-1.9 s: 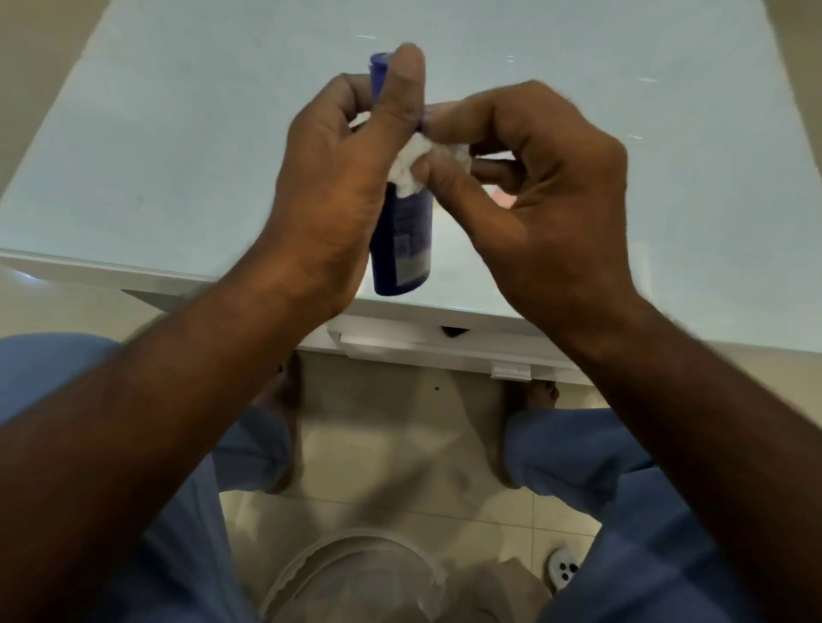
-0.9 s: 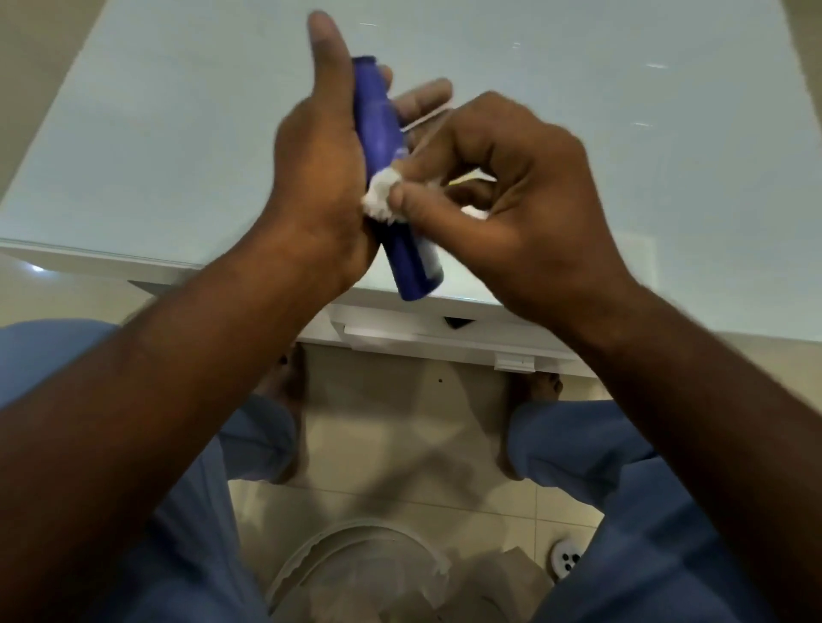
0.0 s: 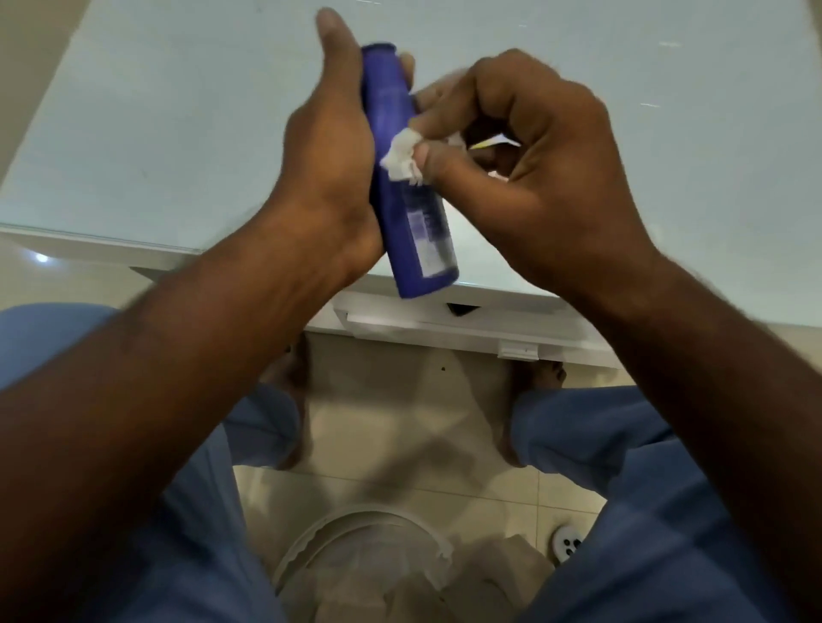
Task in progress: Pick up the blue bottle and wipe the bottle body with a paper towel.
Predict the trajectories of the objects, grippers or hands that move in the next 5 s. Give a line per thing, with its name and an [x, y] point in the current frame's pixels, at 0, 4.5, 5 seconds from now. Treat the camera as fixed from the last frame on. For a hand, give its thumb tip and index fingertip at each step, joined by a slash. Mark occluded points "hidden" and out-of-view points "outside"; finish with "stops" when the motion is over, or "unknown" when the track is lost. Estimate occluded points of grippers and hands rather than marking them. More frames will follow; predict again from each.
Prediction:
blue bottle: [403, 177] [410, 101] [448, 178]
crumpled white paper towel: [405, 157] [530, 81] [497, 108]
left hand: [340, 41]/[426, 94] [343, 57]/[356, 76] [419, 126]/[432, 179]
right hand: [421, 147]/[437, 138] [512, 91]/[520, 94] [492, 122]/[500, 157]

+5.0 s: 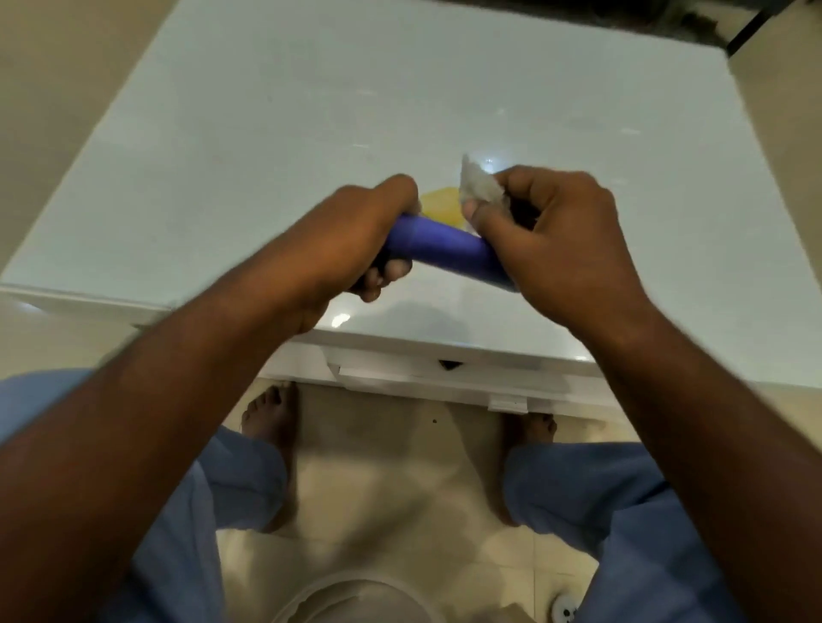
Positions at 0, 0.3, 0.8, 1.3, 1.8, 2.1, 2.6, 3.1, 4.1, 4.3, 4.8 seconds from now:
blue bottle: [437, 245] [424, 192] [426, 212] [410, 255] [446, 202] [451, 224] [452, 215] [452, 217] [407, 175] [381, 143] [361, 231]
crumpled white paper towel: [479, 188] [440, 198] [437, 208] [413, 258] [446, 220] [461, 226] [477, 203] [499, 192] [504, 183] [533, 192] [518, 198]
left hand: [410, 203]/[422, 245] [381, 187]/[405, 232] [379, 187]/[404, 225] [374, 201]/[395, 252] [373, 171]/[406, 205] [378, 176]/[414, 205] [375, 177]/[411, 201] [371, 175]/[412, 199] [342, 140]/[371, 167] [322, 85]/[330, 126] [339, 175]/[313, 181]
right hand: [475, 199]/[483, 228] [419, 238]/[425, 213] [443, 227]/[422, 174] [389, 271]/[389, 232] [450, 232]/[424, 186] [468, 235]/[437, 210] [474, 213]/[454, 184] [491, 199]/[476, 165] [522, 185]/[501, 156] [544, 189]/[522, 168] [528, 188]/[511, 170]

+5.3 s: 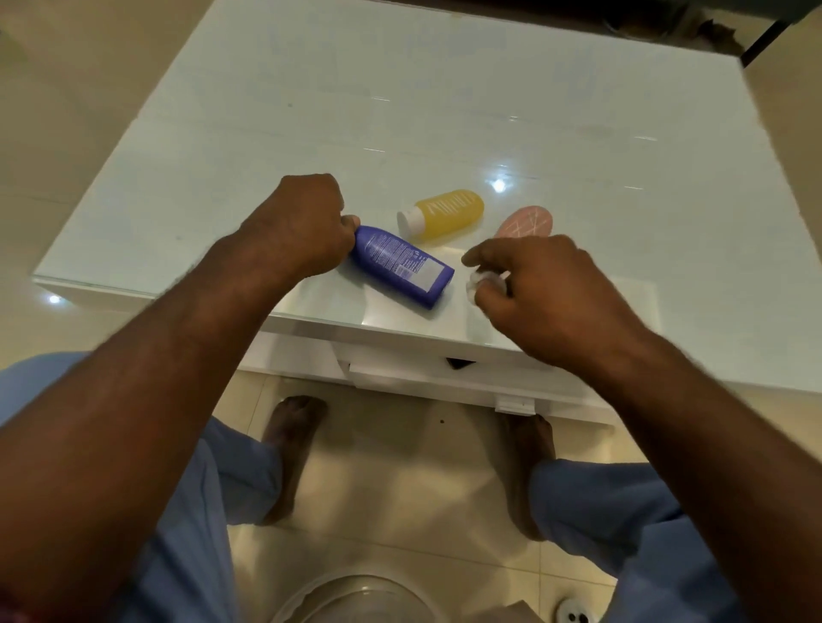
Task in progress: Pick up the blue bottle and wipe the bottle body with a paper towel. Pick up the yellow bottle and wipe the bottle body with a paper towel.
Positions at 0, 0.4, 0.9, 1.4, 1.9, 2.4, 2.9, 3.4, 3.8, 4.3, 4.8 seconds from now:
blue bottle: [390, 261] [404, 254] [405, 262] [408, 260] [394, 185] stops
yellow bottle with white cap: [442, 214] [442, 214] [448, 209] [454, 211] [446, 201] [444, 200] [475, 183] [469, 279] [450, 270] [447, 260] [414, 221]
crumpled white paper towel: [483, 283] [474, 300] [464, 316] [464, 321] [472, 315] [481, 313] [520, 269] [538, 205] [479, 213] [501, 196] [421, 322]
left hand: [357, 212]/[335, 203] [375, 221]/[353, 187] [393, 226]/[385, 197] [394, 247]/[394, 196] [431, 248]/[444, 213] [429, 258]/[452, 216] [460, 208]/[482, 176] [421, 200]/[475, 240] [431, 215]/[462, 242] [432, 197]/[466, 236] [390, 176]/[449, 208]
right hand: [480, 274]/[462, 254] [467, 311]/[461, 279] [438, 321]/[429, 266] [441, 328]/[422, 268] [456, 321]/[442, 268] [465, 318]/[451, 277] [505, 266]/[493, 246] [542, 196]/[533, 185] [486, 216]/[482, 188] [514, 192]/[502, 166] [425, 330]/[402, 325]

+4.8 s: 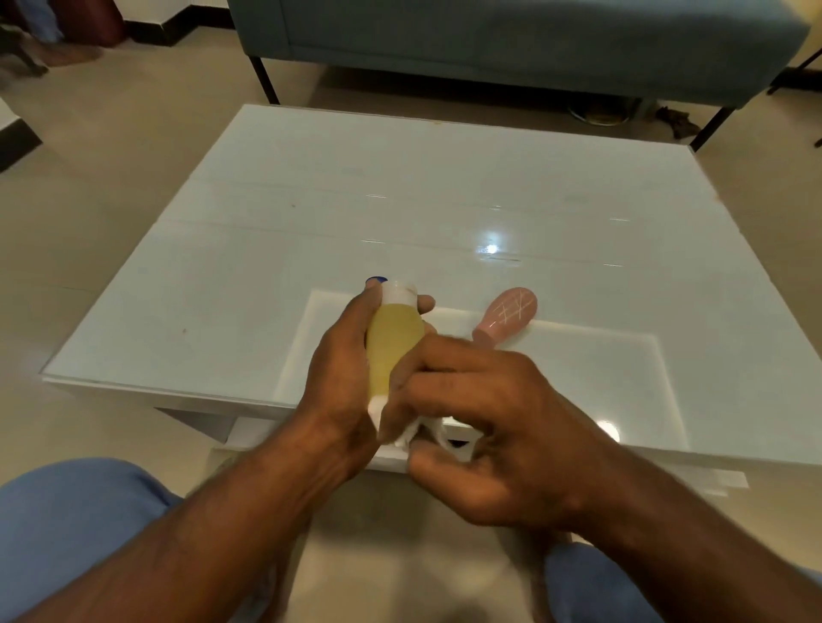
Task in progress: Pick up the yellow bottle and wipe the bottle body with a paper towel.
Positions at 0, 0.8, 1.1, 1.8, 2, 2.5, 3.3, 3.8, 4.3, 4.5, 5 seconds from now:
yellow bottle with white cap: [394, 344] [415, 361] [414, 379] [411, 381] [397, 361] [365, 336] [401, 370] [382, 350] [378, 348] [397, 361] [430, 371]
crumpled white paper towel: [408, 425] [503, 283] [452, 332] [448, 336] [437, 364] [402, 417] [456, 331] [440, 370] [438, 376] [456, 328] [457, 323]
left hand: [378, 282]/[434, 306] [389, 290]/[452, 318] [403, 298]/[442, 313] [406, 286]/[442, 304] [383, 276]/[436, 310] [355, 268]/[398, 293] [390, 286]/[433, 305] [367, 278]/[416, 305] [361, 274]/[403, 301] [392, 281]/[420, 309] [421, 302]/[431, 308]
right hand: [413, 432]/[391, 429] [512, 282]/[495, 267] [457, 339]/[437, 318] [448, 345]/[433, 327] [435, 375]/[420, 359] [401, 425]/[392, 412] [449, 346]/[434, 332] [430, 377]/[421, 370] [429, 382]/[416, 377] [461, 331]/[448, 301] [469, 324]/[444, 306]

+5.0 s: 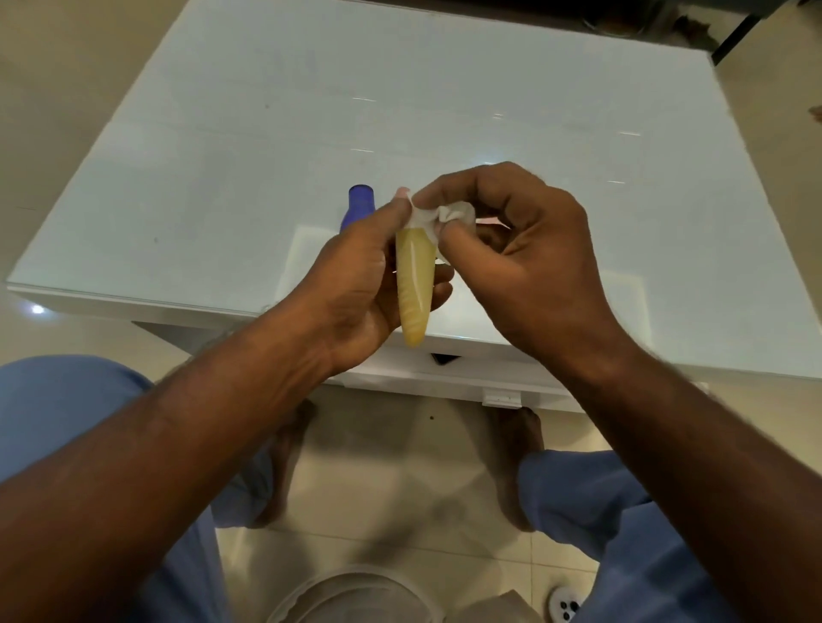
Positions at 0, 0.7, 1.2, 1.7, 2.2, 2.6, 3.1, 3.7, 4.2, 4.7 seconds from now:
yellow bottle with white cap: [415, 276] [397, 260] [400, 278] [394, 285] [381, 261] [389, 270] [397, 281] [379, 262] [351, 243] [352, 247]
crumpled white paper towel: [444, 217] [432, 227] [438, 222] [426, 236] [466, 238] [487, 190] [429, 227] [399, 302] [384, 312] [405, 289]
left hand: [406, 198]/[417, 212] [393, 173]/[422, 205] [406, 190]/[454, 210] [403, 196]/[458, 211] [383, 173]/[444, 179] [393, 180]/[455, 181] [404, 195]/[440, 207] [352, 153]/[430, 212] [327, 147]/[380, 177] [334, 152]/[370, 185]
right hand: [457, 219]/[430, 197] [436, 240]/[420, 215] [447, 235]/[423, 210] [437, 240]/[411, 224] [472, 225]/[447, 228] [515, 172]/[482, 156] [443, 240]/[430, 219] [397, 298]/[385, 288] [389, 314]/[375, 303] [399, 287]/[394, 279]

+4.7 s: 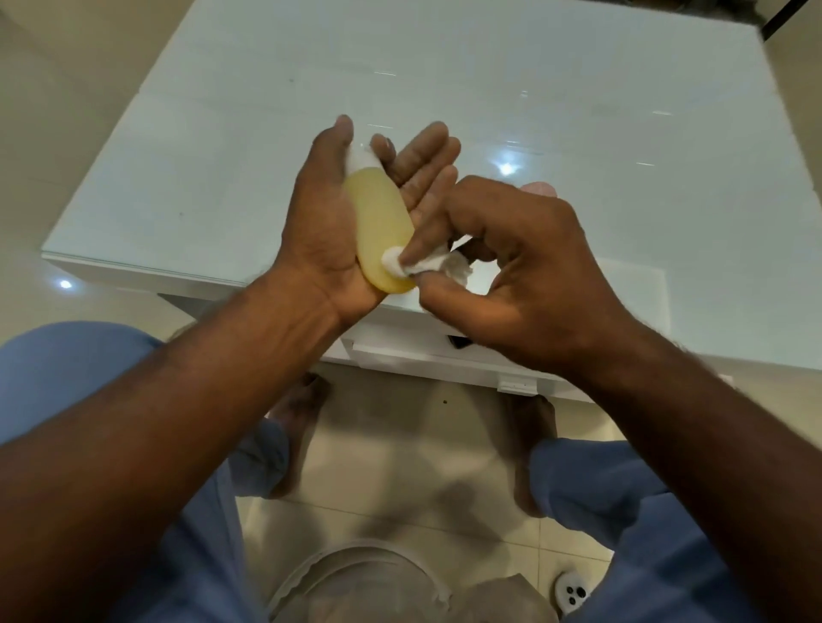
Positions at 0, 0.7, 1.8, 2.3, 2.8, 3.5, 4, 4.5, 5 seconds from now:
yellow bottle with white cap: [379, 221] [420, 249] [461, 199] [462, 203] [464, 202] [443, 206] [451, 219] [436, 207] [448, 201]
crumpled white paper towel: [432, 265] [458, 205] [537, 172] [527, 153] [516, 167] [471, 195] [461, 208] [462, 221] [489, 201]
left hand: [363, 122]/[400, 157] [410, 139]/[440, 186] [396, 154]/[415, 189] [414, 168]/[430, 222] [414, 160]/[432, 215] [403, 167]/[428, 222] [422, 168]/[443, 218] [409, 172]/[437, 219] [415, 178]/[435, 220]
right hand: [426, 263]/[421, 255] [456, 217]/[450, 202] [514, 178]/[512, 167] [529, 143]/[530, 136] [513, 158]/[518, 152] [471, 215]/[461, 176] [490, 221]/[447, 173] [464, 222]/[443, 207] [485, 216]/[483, 203]

